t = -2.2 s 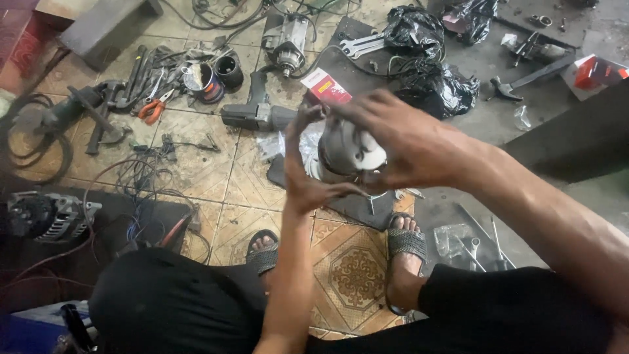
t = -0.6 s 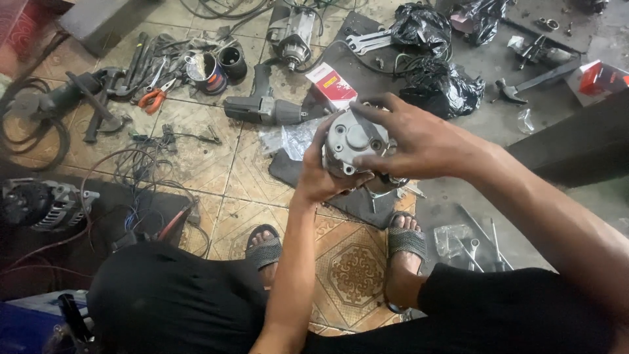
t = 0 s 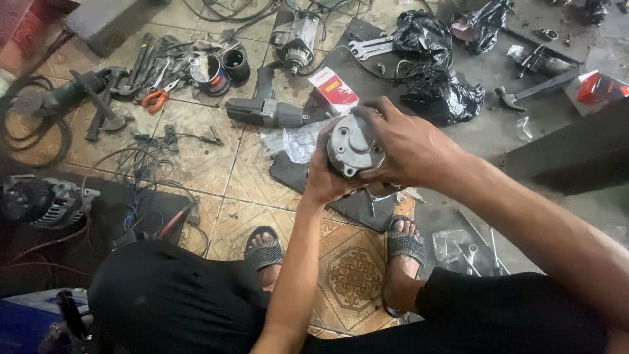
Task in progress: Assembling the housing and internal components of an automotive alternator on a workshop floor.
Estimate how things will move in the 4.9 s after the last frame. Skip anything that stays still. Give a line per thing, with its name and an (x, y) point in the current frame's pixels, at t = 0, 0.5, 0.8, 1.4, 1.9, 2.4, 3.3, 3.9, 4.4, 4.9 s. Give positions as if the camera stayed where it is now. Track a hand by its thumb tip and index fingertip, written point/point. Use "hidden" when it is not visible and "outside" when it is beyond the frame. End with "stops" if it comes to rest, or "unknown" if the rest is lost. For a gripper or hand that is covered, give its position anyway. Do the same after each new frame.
left hand: (379, 174)/(344, 117) (375, 177)/(342, 118) (376, 176)/(343, 117) (368, 175)/(340, 124) (362, 174)/(343, 125) (362, 176)/(342, 126) (357, 174)/(343, 125) (359, 173)/(343, 127) (355, 165)/(342, 128) (348, 159)/(341, 131)
right hand: (366, 188)/(361, 113) (363, 183)/(355, 112) (364, 183)/(350, 111) (376, 180)/(344, 111) (376, 191)/(354, 108) (377, 189)/(347, 111) (374, 195)/(347, 111) (365, 189)/(354, 109) (355, 185)/(351, 106) (352, 181)/(356, 109)

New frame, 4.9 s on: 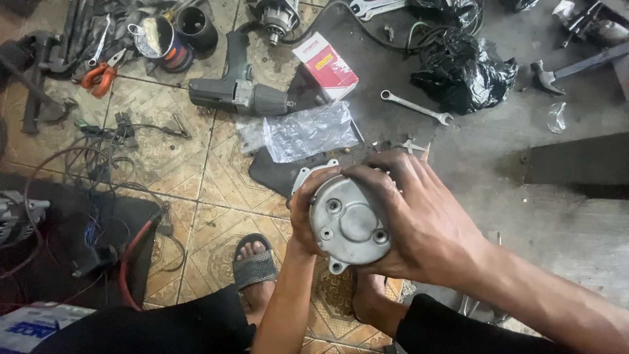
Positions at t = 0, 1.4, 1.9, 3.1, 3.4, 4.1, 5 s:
grey round metal end cover: (352, 219) (360, 225) (423, 197) (409, 168) (406, 168) (400, 167) (416, 195)
motor body with bearing and solenoid: (341, 209) (347, 208) (345, 211) (359, 219) (358, 219) (357, 220) (351, 221)
left hand: (339, 226)/(330, 176) (337, 203)/(332, 177) (356, 249)/(334, 173) (361, 250)/(340, 177) (352, 244)/(319, 191) (356, 257)/(337, 169) (347, 250)/(345, 176)
right hand: (343, 268)/(351, 169) (380, 271)/(326, 191) (446, 279)/(437, 124) (417, 219)/(398, 117) (413, 217)/(395, 122) (400, 219)/(392, 125) (407, 258)/(414, 126)

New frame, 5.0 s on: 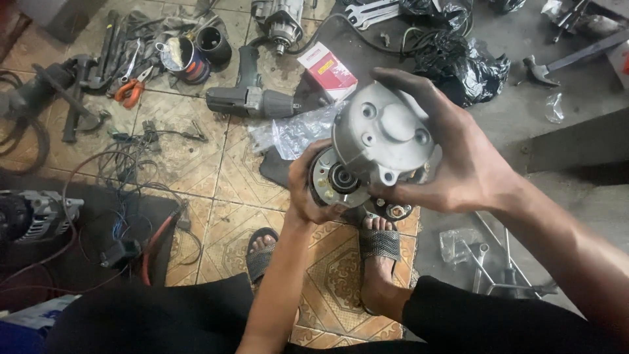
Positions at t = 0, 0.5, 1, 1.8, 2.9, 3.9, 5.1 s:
grey round metal end cover: (385, 132) (374, 139) (375, 134) (366, 155) (346, 181) (351, 184) (352, 182)
left hand: (340, 204)/(338, 143) (346, 202)/(329, 147) (339, 187)/(330, 148) (307, 146)/(368, 144) (334, 214)/(326, 146) (338, 202)/(328, 149) (334, 207)/(330, 148)
right hand: (384, 188)/(379, 75) (377, 190)/(369, 95) (374, 189)/(370, 89) (373, 206)/(357, 105) (350, 225)/(338, 137) (361, 232)/(329, 145) (360, 230)/(331, 144)

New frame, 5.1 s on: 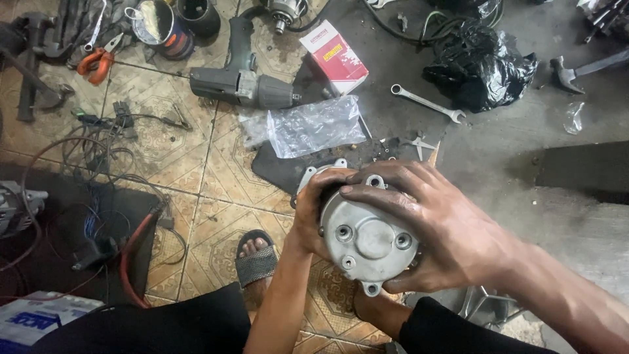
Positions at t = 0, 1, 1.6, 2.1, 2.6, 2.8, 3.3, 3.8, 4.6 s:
grey round metal end cover: (371, 236) (371, 235) (374, 231) (601, 214) outside outside (599, 199) (549, 184) (572, 249)
motor body with bearing and solenoid: (352, 219) (352, 219) (355, 218) (371, 224) stops
left hand: (345, 256)/(342, 179) (342, 259)/(342, 178) (356, 257)/(345, 177) (367, 265)/(347, 184) (367, 261)/(347, 186) stops
right hand: (376, 289)/(349, 190) (377, 291)/(349, 189) (387, 288)/(359, 186) (618, 346)/(556, 101) outside/(576, 146) outside/(557, 129) outside/(584, 105) outside/(521, 94) outside/(516, 191)

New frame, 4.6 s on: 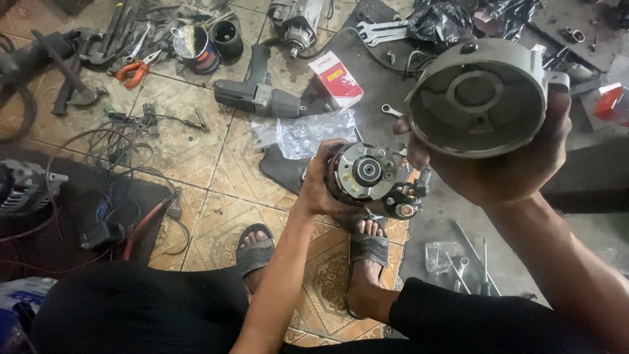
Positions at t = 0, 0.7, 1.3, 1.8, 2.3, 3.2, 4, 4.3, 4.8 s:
grey round metal end cover: (480, 99) (458, 111) (374, 176) (363, 185) (298, 170) (270, 164) (369, 171) stops
motor body with bearing and solenoid: (367, 175) (367, 175) (332, 179) (332, 179) (367, 177) (360, 176) (372, 181) (372, 181) (369, 174)
left hand: (364, 205)/(348, 145) (364, 206)/(348, 144) (352, 245)/(324, 126) (373, 247)/(342, 142) (306, 231)/(275, 133) (275, 222)/(243, 125) (369, 233)/(351, 129) (369, 227)/(357, 133) (361, 223)/(355, 134)
right hand: (567, 99)/(451, 74) (509, 127)/(429, 66) (385, 226)/(355, 161) (371, 242)/(333, 175) (372, 234)/(336, 166) (365, 225)/(333, 167) (386, 223)/(383, 121) (381, 214)/(379, 124) (377, 218)/(375, 127)

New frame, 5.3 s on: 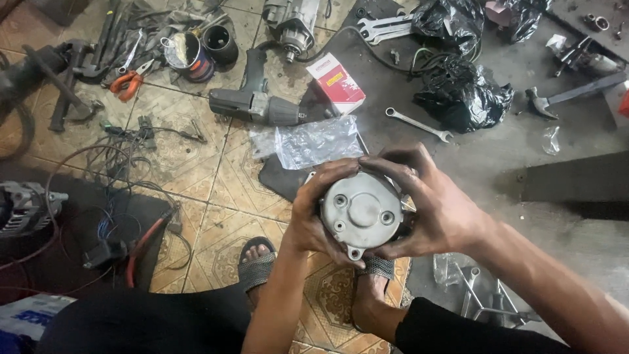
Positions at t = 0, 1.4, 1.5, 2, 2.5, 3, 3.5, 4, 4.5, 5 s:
left hand: (358, 269)/(351, 171) (357, 268)/(346, 172) (358, 273)/(344, 172) (348, 256)/(349, 164) (347, 257)/(347, 168) (347, 257)/(346, 171) (350, 256)/(348, 169) (347, 257)/(350, 170) stops

